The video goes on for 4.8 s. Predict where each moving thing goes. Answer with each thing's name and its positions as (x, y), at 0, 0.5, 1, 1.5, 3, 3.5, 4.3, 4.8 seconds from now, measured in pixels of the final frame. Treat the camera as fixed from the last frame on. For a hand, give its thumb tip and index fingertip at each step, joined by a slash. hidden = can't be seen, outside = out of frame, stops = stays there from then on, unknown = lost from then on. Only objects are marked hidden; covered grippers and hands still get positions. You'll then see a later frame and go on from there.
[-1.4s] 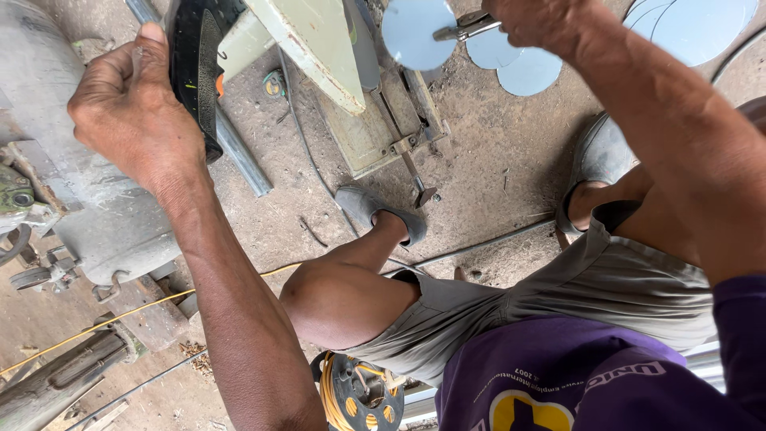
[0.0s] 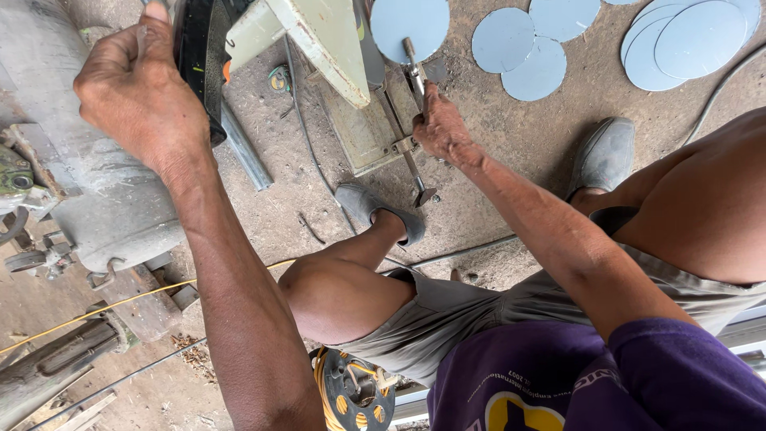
light blue metal disc: (409, 24) (445, 4) (427, 16) (407, 16) (406, 10) (402, 9) (413, 15) (406, 23)
metal locking pliers: (416, 74) (484, 64) (444, 77) (415, 69) (429, 54) (436, 47) (465, 29) (464, 13)
left hand: (155, 7)/(157, 29) (166, 16)/(164, 37) (157, 16)/(154, 27) (152, 16)/(160, 36) (157, 17)/(157, 17) (156, 23)/(154, 32) (153, 24)/(160, 31) (163, 12)/(158, 22)
right hand: (424, 125)/(425, 86) (468, 95)/(470, 63) (425, 82)/(431, 80) (400, 92)/(411, 82) (420, 80)/(416, 65) (435, 80)/(427, 51) (466, 47)/(461, 28) (457, 27)/(458, 23)

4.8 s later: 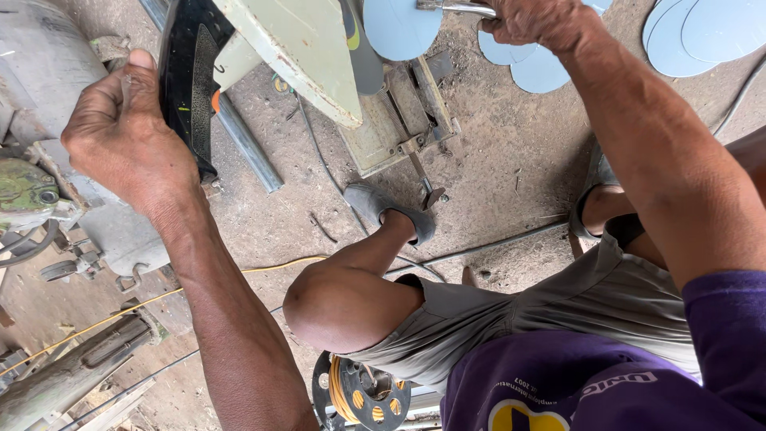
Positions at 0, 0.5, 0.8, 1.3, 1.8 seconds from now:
metal locking pliers: (464, 7) (456, 7) (455, 10) (452, 14) outside
left hand: (140, 53)/(137, 62) (138, 57)/(139, 64) (138, 58)/(142, 65) (136, 58)/(144, 70) (141, 66)/(142, 93)
right hand: (458, 23)/(459, 18) (461, 16)/(491, 30) (464, 21)/(483, 29) (463, 21)/(482, 23) (483, 4)/outside

